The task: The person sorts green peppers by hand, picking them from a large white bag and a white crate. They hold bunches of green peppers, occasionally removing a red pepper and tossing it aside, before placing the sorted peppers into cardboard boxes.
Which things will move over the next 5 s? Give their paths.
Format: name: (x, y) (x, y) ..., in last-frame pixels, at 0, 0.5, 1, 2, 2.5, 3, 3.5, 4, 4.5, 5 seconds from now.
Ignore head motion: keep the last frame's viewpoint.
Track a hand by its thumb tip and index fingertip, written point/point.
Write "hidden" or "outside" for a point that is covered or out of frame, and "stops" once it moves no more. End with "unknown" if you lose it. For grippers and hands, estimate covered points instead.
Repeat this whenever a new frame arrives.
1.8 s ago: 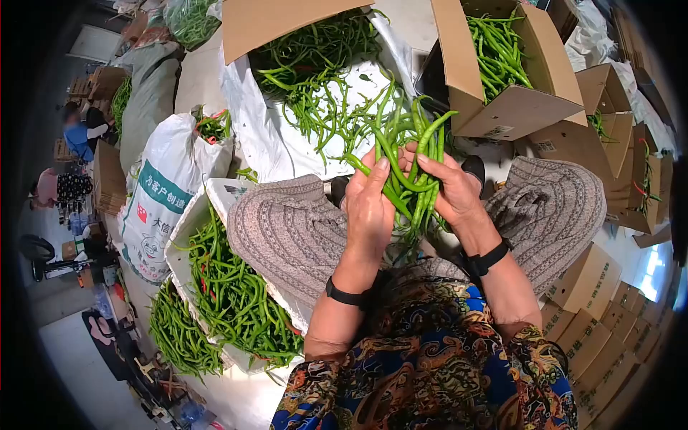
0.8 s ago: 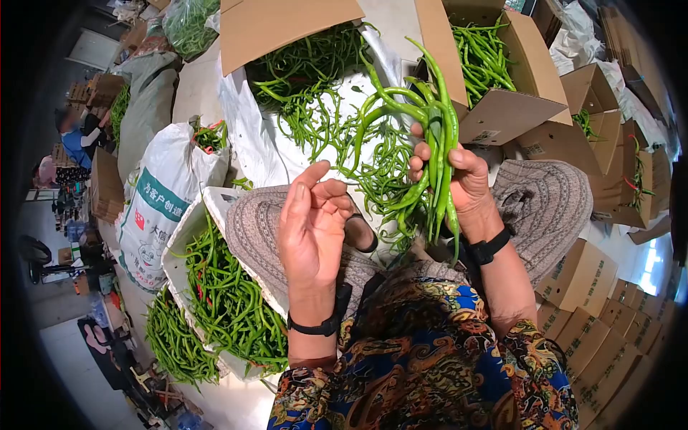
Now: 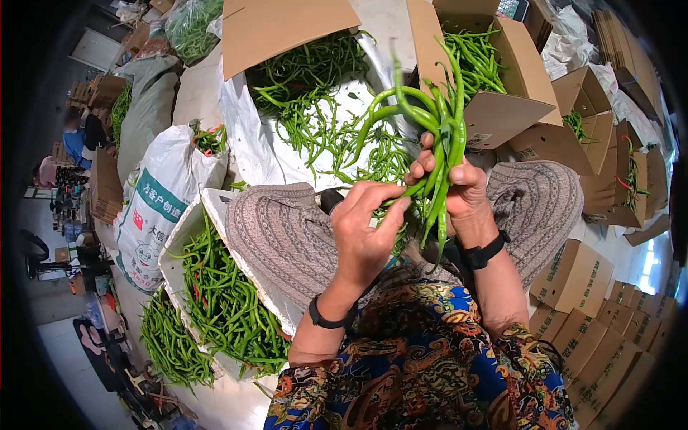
bunch of long green peppers: (443, 148) (420, 164) (430, 160) (420, 152) (414, 173) (415, 175) (427, 174) (457, 173) (450, 173) (428, 177)
long green pepper: (419, 123) (406, 170) (255, 190) hidden hidden hidden hidden hidden hidden hidden
pair of green peppers: hidden hidden hidden hidden (387, 194) (389, 194) (376, 202) (371, 207) (373, 207) hidden
left hand: (401, 204)/(399, 193) (382, 227)/(390, 221) (205, 245)/(200, 238) (407, 173)/(390, 148) (389, 173)/(388, 158) (389, 175)/(387, 165) (385, 173)/(383, 169) (378, 172)/(378, 164) (385, 166)/(383, 171) (402, 173)/(405, 157)
right hand: (457, 173)/(422, 136) (428, 177)/(399, 140) (432, 176)/(410, 144) (405, 184)/(396, 149) (410, 187)/(396, 163) (403, 187)/(393, 163) (412, 184)/(405, 156) (445, 179)/(436, 156) (434, 196)/(428, 173) (414, 201)/(402, 168)

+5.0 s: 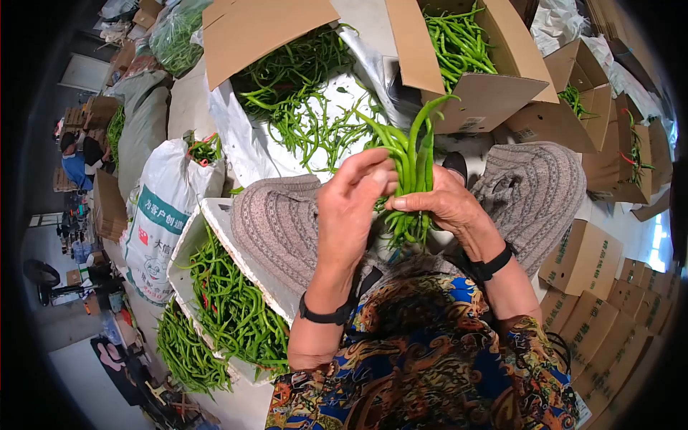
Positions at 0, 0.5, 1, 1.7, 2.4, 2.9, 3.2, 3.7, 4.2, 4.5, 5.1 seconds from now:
bunch of long green peppers: (412, 172) (452, 151) (515, 98) outside (461, 34) hidden hidden hidden hidden hidden hidden
red chili pepper: hidden hidden hidden hidden hidden hidden hidden (294, 95) (294, 95) (296, 95) (321, 109)
left hand: (382, 171)/(385, 154) (291, 187)/(298, 168) (220, 172)/(227, 153) (273, 149)/(278, 144) (311, 136)/(315, 133) (290, 126)/(268, 129) (297, 126)/(281, 124) (320, 141)/(316, 134) (297, 128)/(295, 120) (303, 106)/(298, 93) (329, 116)/(326, 108)
right hand: (399, 199)/(385, 165) (460, 172)/(422, 129) (526, 108)/(492, 73) outside (453, 34)/(449, 16) (399, 52)/(413, 60) (369, 159)/(371, 163) (359, 149)/(360, 149) (362, 120)/(360, 110) (365, 126)/(364, 112) (344, 107)/(338, 109)

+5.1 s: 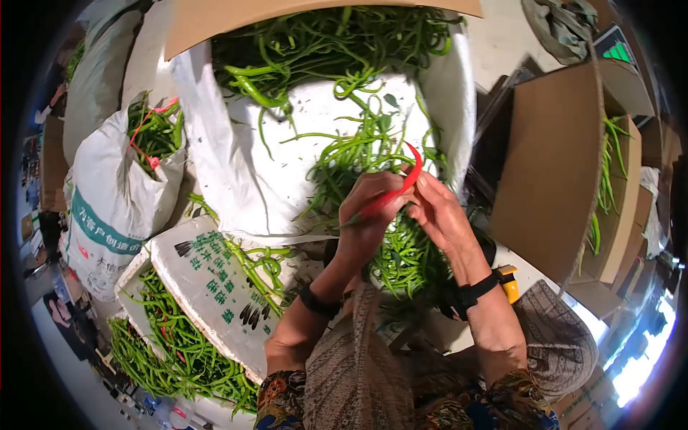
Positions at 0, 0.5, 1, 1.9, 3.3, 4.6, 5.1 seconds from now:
red chili pepper: (396, 193) (416, 202) (593, 400) hidden hidden hidden hidden
bunch of slender green peppers: hidden hidden hidden hidden (463, 194) (438, 274) (431, 247)
left hand: (397, 200)/(399, 187) (387, 224)/(388, 204) (413, 277)/(417, 245) (364, 250)/(370, 244) (351, 191)/(353, 183) (421, 282)/(439, 276) (320, 164)/(320, 161)
right hand: (420, 180)/(403, 171) (435, 188)/(423, 177) (595, 387)/(589, 378) (578, 421)/(569, 408) (474, 225)/(464, 220) (445, 257)/(437, 261) (430, 248)/(428, 247)

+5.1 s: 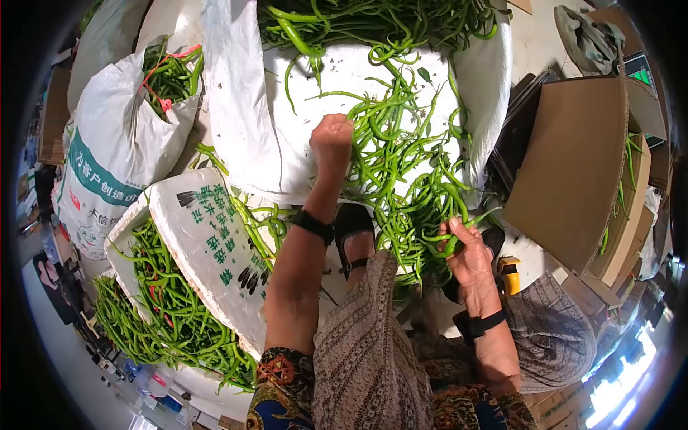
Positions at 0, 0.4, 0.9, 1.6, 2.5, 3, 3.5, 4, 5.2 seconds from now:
bunch of slender green peppers: (455, 220) (433, 200) (450, 204) (455, 198) (458, 206) (465, 205) (464, 195) (472, 196) (471, 207)
left hand: (348, 123)/(348, 121) (425, 171)/(424, 172) (410, 170)/(408, 160) (394, 159)/(397, 149) (410, 174)/(411, 170) (394, 128)/(389, 125) (445, 194)/(447, 184) (428, 152)/(432, 150) (425, 164)/(425, 155)
right hand: (454, 220)/(451, 221) (416, 213)/(416, 207) (445, 195)/(434, 191) (444, 190)/(444, 181) (447, 200)/(450, 189) (457, 203)/(454, 202) (455, 190)/(455, 181) (462, 195)/(454, 185) (457, 208)/(459, 196)

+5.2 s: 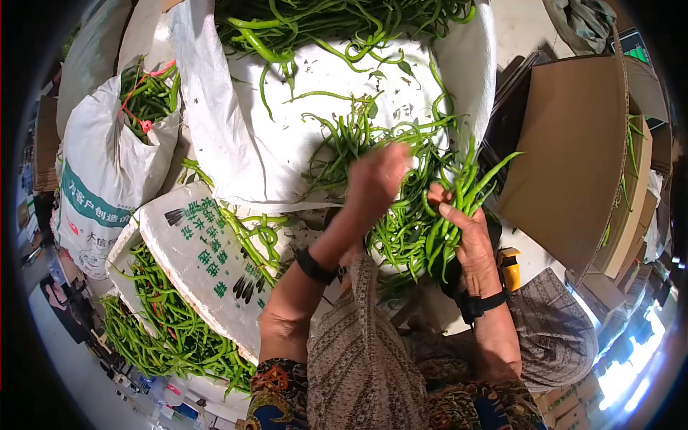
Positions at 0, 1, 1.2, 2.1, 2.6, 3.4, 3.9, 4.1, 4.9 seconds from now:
bunch of slender green peppers: (459, 206) (437, 223) (437, 220) (454, 222) (473, 220) (458, 227) (456, 223) (454, 225) (453, 228)
left hand: (405, 164)/(405, 155) (331, 164)/(322, 163) (335, 173)/(327, 168) (408, 121)/(411, 100) (422, 165)/(424, 161) (316, 167)/(315, 161) (334, 182)/(328, 172) (324, 183)/(319, 173) (307, 253)/(299, 238)
right hand: (444, 208)/(445, 195) (421, 229)/(426, 217) (421, 226)/(427, 214) (438, 239)/(442, 218) (462, 234)/(453, 211) (449, 230)/(447, 219) (450, 231)/(451, 218) (448, 231)/(450, 219) (444, 232)/(446, 220)

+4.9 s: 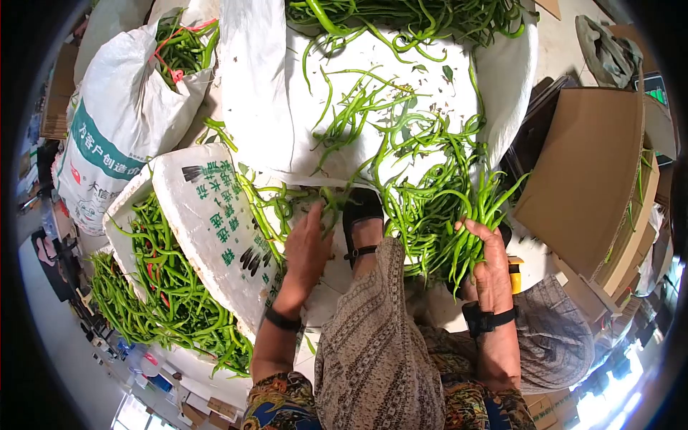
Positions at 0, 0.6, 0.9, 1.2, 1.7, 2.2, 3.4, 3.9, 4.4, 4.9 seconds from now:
bunch of slender green peppers: (476, 223) (470, 219) (475, 222) (470, 222) (461, 223) (468, 221) (485, 245) (499, 274) (498, 281) (526, 320)
small handful of green peppers: hidden hidden hidden hidden (344, 118) (328, 104) (394, 120) (446, 170) (454, 173) (434, 197)
left hand: (328, 229)/(323, 212) (398, 135)/(390, 130) (354, 191)/(347, 181) (336, 205)/(326, 199) (338, 150)/(336, 145) (332, 123)/(334, 127) (383, 139)/(382, 131) (440, 181)/(432, 172) (442, 187)/(449, 189) (458, 215)/(458, 166)
right hand: (468, 224)/(470, 215) (461, 224)/(461, 213) (466, 227)/(467, 215) (459, 226)/(460, 215) (456, 227)/(459, 217) (461, 226)/(465, 213) (474, 250)/(476, 235) (493, 280)/(496, 261) (491, 287)/(492, 271) (512, 338)/(516, 300)

